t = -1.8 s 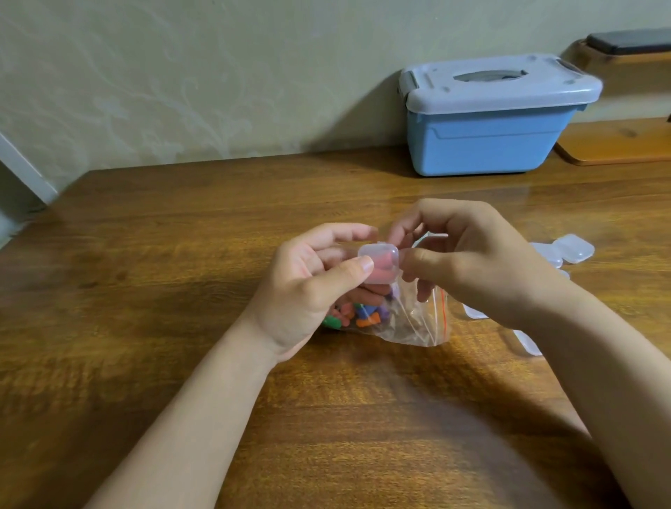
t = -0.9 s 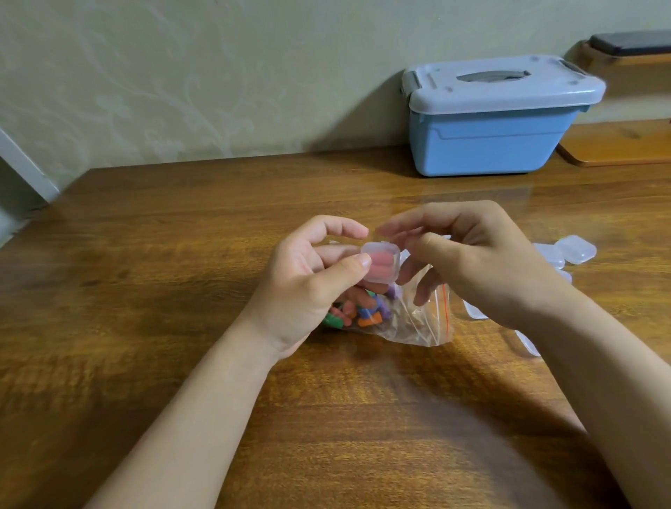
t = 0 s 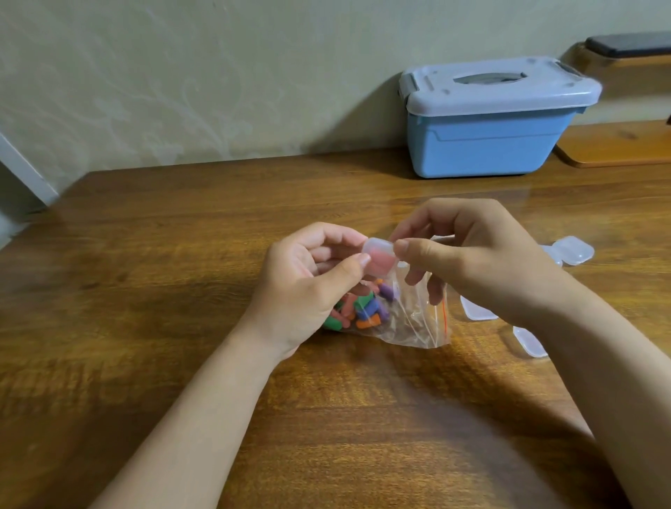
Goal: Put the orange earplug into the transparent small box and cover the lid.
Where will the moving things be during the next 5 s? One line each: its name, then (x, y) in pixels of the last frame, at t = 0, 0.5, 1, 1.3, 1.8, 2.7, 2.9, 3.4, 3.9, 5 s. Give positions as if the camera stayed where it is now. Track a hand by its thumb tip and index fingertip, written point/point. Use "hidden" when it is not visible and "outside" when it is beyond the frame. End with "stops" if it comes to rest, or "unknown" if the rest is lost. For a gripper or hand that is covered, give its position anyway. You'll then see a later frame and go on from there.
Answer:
small clear box with pink earplugs: (380, 257) (452, 179) (418, 211) (411, 221) (414, 222) (418, 263) (417, 272) (417, 268) stops
small clear hinged box: hidden (399, 253) (399, 253) (399, 253) (399, 253) (399, 253) (399, 253) (401, 277) (383, 269) (376, 249)
clear zip bag of colorful earplugs: (383, 309) (383, 309) (383, 309) (383, 309) (383, 309) (364, 328) (362, 331) (365, 337) stops
left hand: (364, 260)/(363, 243) (340, 245)/(347, 228) (340, 252)/(352, 234) (337, 251)/(349, 233) (337, 255)/(353, 240) (313, 271)/(334, 291) (313, 271)/(333, 290) (313, 273)/(334, 288) (375, 273)/(372, 239) (369, 262)/(369, 238)
right hand: (397, 246)/(398, 249) (451, 188)/(458, 173) (424, 221)/(415, 206) (416, 231)/(410, 217) (440, 221)/(424, 215) (423, 261)/(402, 262) (415, 278)/(390, 269) (410, 281)/(393, 263) (396, 287)/(378, 255) (380, 254)/(373, 227)

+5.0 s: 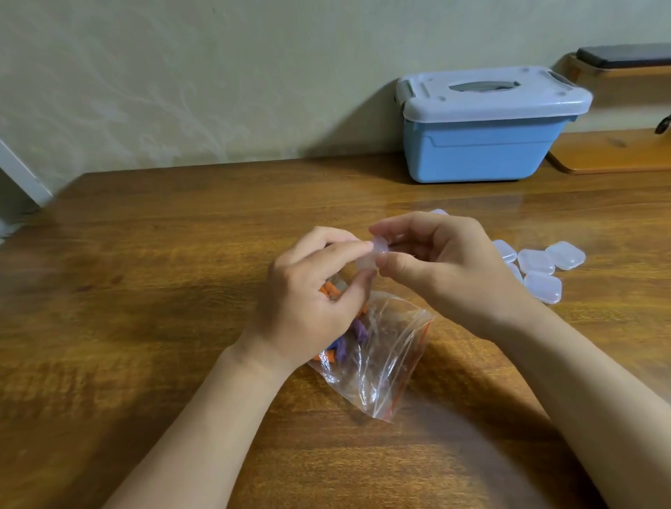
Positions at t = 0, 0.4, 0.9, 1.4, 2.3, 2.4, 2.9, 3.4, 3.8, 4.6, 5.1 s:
small clear hinged box: (372, 253) (371, 255) (377, 259) (333, 257) (320, 268) (317, 266) stops
clear zip bag of colorful earplugs: (362, 342) (362, 342) (362, 342) (362, 342) (347, 320) (346, 320) (333, 326) (329, 325) (328, 326) (336, 316) (337, 313)
left hand: (366, 266)/(366, 242) (369, 269)/(368, 246) (374, 268)/(371, 247) (314, 230)/(326, 216) (306, 239)/(317, 232) (302, 238)/(315, 235) (295, 241)/(308, 243) stops
right hand: (377, 258)/(369, 232) (375, 265)/(367, 230) (379, 267)/(367, 239) (375, 260)/(370, 240) (387, 300)/(372, 296) (376, 298)/(377, 298) (355, 347)/(361, 352) (321, 344)/(345, 336) (329, 349)/(348, 350) (372, 303)/(386, 321) (364, 313)/(370, 310)

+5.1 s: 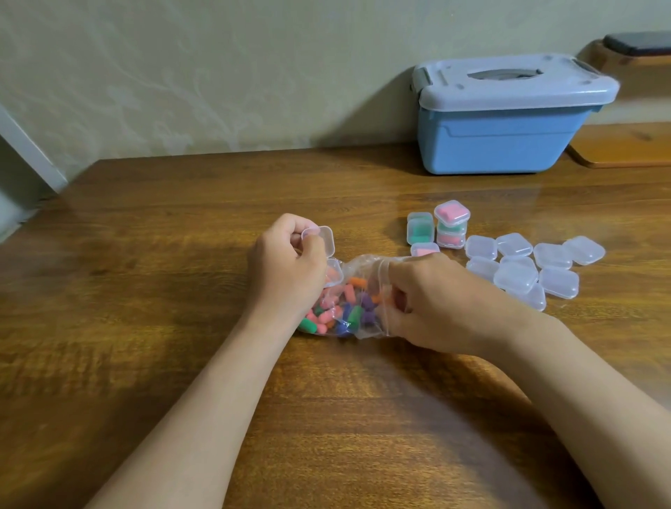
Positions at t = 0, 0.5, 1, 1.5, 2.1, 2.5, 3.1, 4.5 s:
small clear hinged box: (325, 256) (326, 257) (323, 252) (353, 251) (374, 249) (376, 248) (368, 245) (366, 244)
clear zip bag of colorful earplugs: (350, 300) (356, 296) (370, 304) stops
orange foam earplug: hidden hidden (425, 246) (396, 249) (384, 248) (377, 260) (371, 255) (371, 254)
orange foam earplug: hidden hidden (430, 254) (403, 262) hidden hidden (390, 242) (374, 270)
left hand: (307, 230)/(318, 232) (307, 229)/(319, 233) (306, 227)/(316, 226) (340, 231)/(350, 207) (359, 251)/(367, 206) (367, 254)/(373, 219) (368, 250)/(358, 204) (367, 245)/(359, 205)
right hand: (376, 302)/(382, 300) (387, 291)/(400, 292) (434, 251)/(426, 250) (405, 258)/(407, 246) (397, 253)/(390, 249) (392, 261)/(380, 254) (403, 252)/(393, 244) (384, 268)/(382, 242)

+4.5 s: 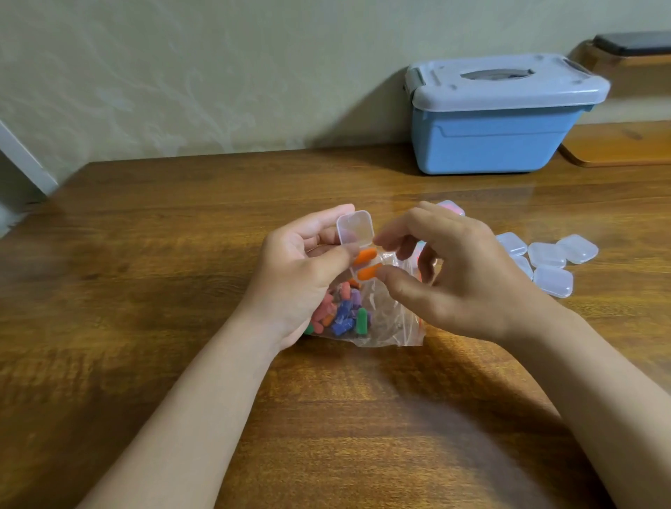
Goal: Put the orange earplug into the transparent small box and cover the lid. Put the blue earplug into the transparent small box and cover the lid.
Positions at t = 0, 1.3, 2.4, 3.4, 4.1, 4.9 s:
small clear hinged box: (360, 246) (381, 250) (418, 241) stops
small clear hinged box: (540, 339) (540, 339) (540, 339) (540, 339) (580, 344) (457, 254)
orange foam earplug: (365, 255) (380, 246) (417, 238) stops
orange foam earplug: (368, 272) (382, 253) (417, 244) stops
left hand: (362, 247)/(353, 206) (368, 258)/(379, 223) (349, 252)/(362, 228) (369, 270)/(379, 248) (567, 338)/(542, 317) (453, 262)/(440, 234)
right hand: (379, 269)/(376, 243) (384, 257)/(386, 239) (425, 252)/(415, 230) (489, 205)/(460, 197) (531, 222)/(506, 208) (469, 245)/(459, 235)

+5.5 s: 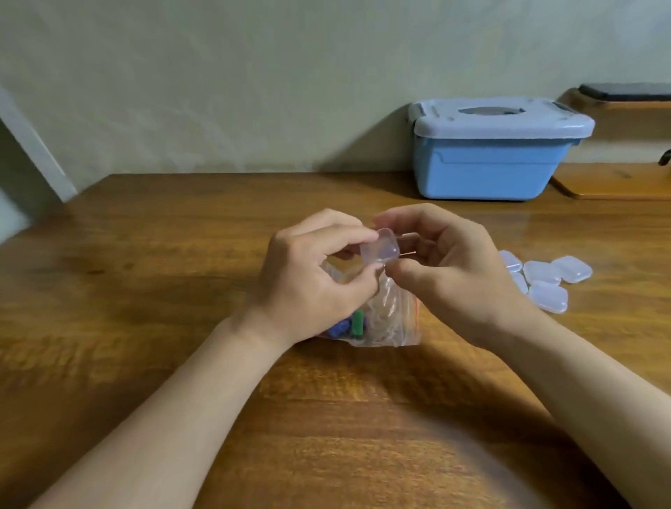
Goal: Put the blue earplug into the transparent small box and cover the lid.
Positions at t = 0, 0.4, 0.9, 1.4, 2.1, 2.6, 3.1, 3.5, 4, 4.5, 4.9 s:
small clear hinged box: (380, 247) (375, 245) (336, 249) (344, 256) (356, 255) (360, 254) (362, 253) (338, 249) (316, 280) (329, 297) (334, 288)
clear zip bag of colorful earplugs: (367, 315) (367, 315) (367, 315) (358, 309) (362, 321) (363, 325) (372, 329) (368, 329) (370, 322) (385, 312) (392, 305)
green foam earplug: hidden hidden hidden hidden hidden hidden hidden hidden hidden (356, 336) (373, 309)
green foam earplug: (358, 323) (358, 323) (358, 323) (358, 323) (358, 323) (358, 323) (358, 323) (358, 323) (403, 343) (413, 321) (418, 319)
left hand: (374, 258)/(373, 231) (346, 221)/(359, 208) (321, 238)/(338, 208) (329, 243)/(343, 217) (341, 248)/(352, 220) (346, 250)/(360, 223) (348, 248)/(363, 221) (326, 241)/(344, 223) (325, 288)/(343, 285) (359, 337)/(357, 318) (367, 302)/(369, 302)
right hand: (391, 269)/(376, 228) (396, 274)/(373, 226) (416, 273)/(420, 269) (384, 292)/(378, 308) (387, 312)/(385, 325) (377, 329)/(386, 351) (395, 329)/(388, 349) (378, 327)/(394, 352) (389, 314)/(368, 329) (416, 303)/(411, 320) (418, 299)/(406, 305)

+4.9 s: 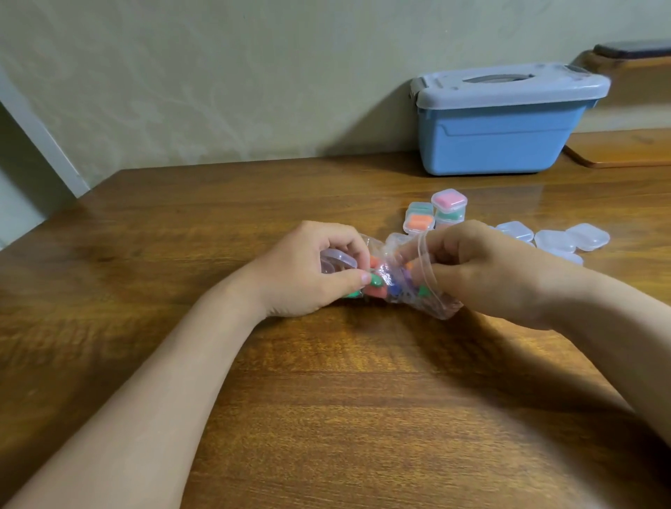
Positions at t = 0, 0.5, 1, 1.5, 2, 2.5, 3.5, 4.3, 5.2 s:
small clear hinged box: (337, 262) (342, 253) (334, 256) (326, 258) (357, 243) (377, 243) (372, 238) (374, 242) (377, 245)
clear zip bag of colorful earplugs: (396, 276) (396, 265) (391, 266) (384, 268) (390, 294) stops
green foam earplug: (376, 280) (387, 264) (396, 261) (436, 232) (406, 218) (384, 254) (378, 263) (380, 252) (382, 257)
green foam earplug: (424, 291) (418, 283) hidden hidden hidden (429, 248) (393, 247) (401, 246) (387, 263)
left hand: (371, 275)/(372, 274) (378, 263)/(375, 259) (358, 272)/(361, 266) (339, 217)/(348, 235) (357, 195)/(379, 212) (381, 267)/(406, 221) (365, 261)/(396, 219) (373, 261)/(399, 222) (380, 258)/(410, 220)
right hand: (423, 271)/(411, 278) (409, 265)/(402, 268) (402, 265)/(401, 260) (448, 235)/(435, 229) (424, 217)/(411, 203) (394, 259)/(379, 236) (409, 240)/(395, 236) (410, 250)/(386, 239) (403, 257)/(382, 217)

